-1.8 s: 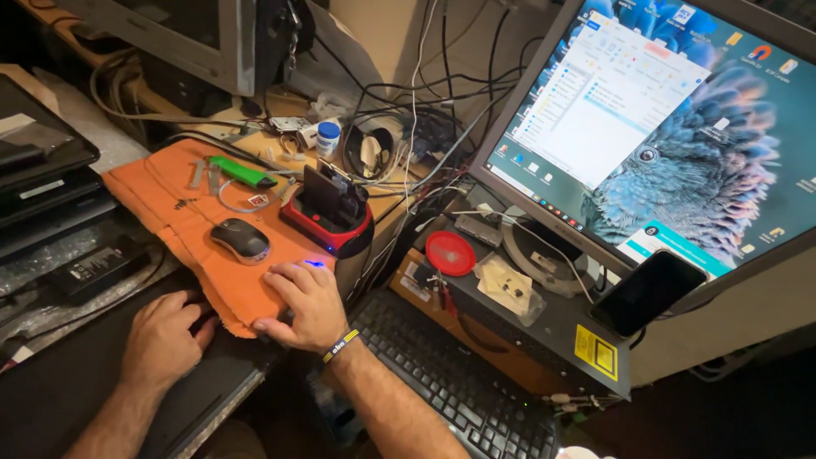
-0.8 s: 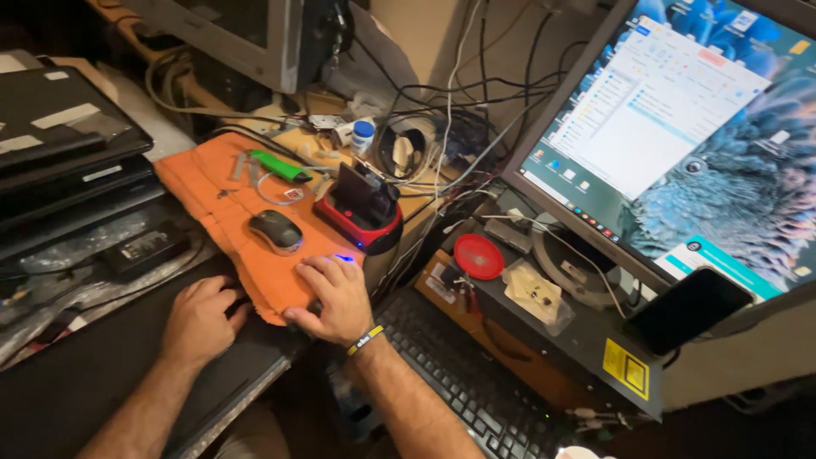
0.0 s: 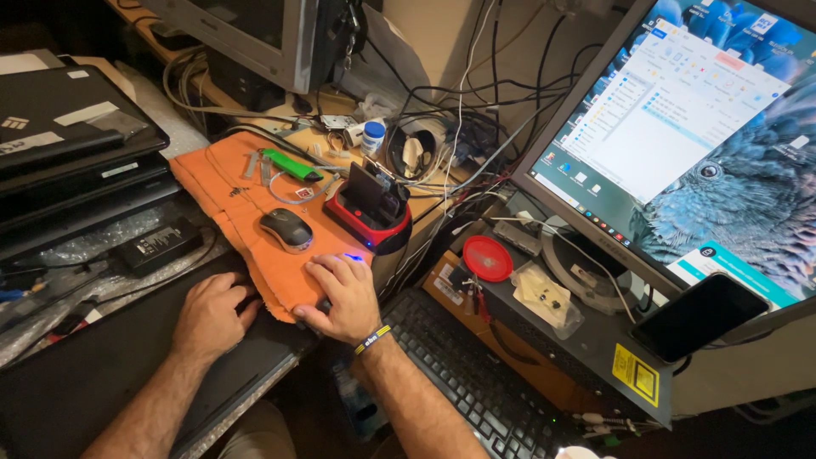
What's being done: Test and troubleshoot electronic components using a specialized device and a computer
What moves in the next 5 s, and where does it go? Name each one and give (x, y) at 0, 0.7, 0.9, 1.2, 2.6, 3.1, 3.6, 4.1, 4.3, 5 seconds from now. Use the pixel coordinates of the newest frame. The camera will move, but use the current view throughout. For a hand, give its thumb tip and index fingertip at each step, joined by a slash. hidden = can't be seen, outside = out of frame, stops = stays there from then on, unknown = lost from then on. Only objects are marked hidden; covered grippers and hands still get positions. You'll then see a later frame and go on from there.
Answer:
black smartphone: (699, 316) (699, 316) (699, 316) (699, 316) (712, 313) (710, 311) (650, 320) (634, 365) (627, 361) (620, 353)
right hand: (293, 312)/(305, 265) (300, 312)/(309, 267) (304, 305)/(310, 265) (304, 299)/(311, 265) (652, 316)/(772, 334) (645, 318)/(769, 335) (626, 362)/(674, 304) (646, 416)/(657, 345) (641, 412)/(650, 343) (359, 330)/(361, 285)

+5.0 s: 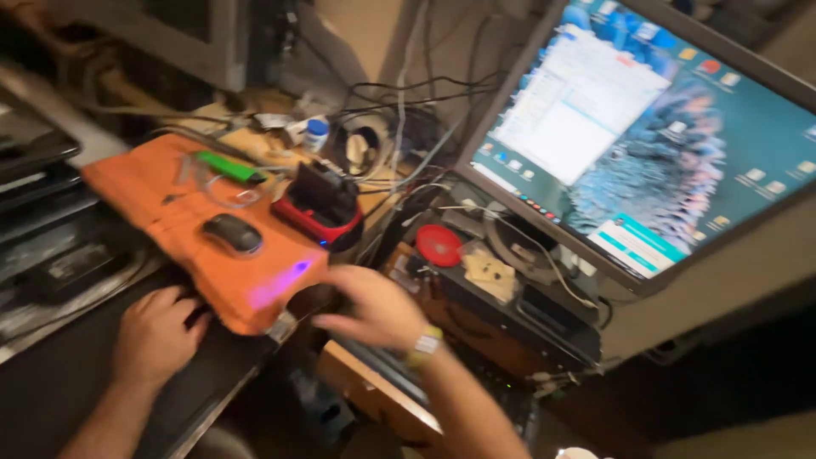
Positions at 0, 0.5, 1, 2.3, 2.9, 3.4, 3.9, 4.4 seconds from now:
right hand: (319, 322)/(317, 279) (215, 253)/(213, 220) (225, 240)/(215, 220) (224, 236)/(215, 216) (224, 240)/(210, 218) (211, 248)/(206, 221) stops

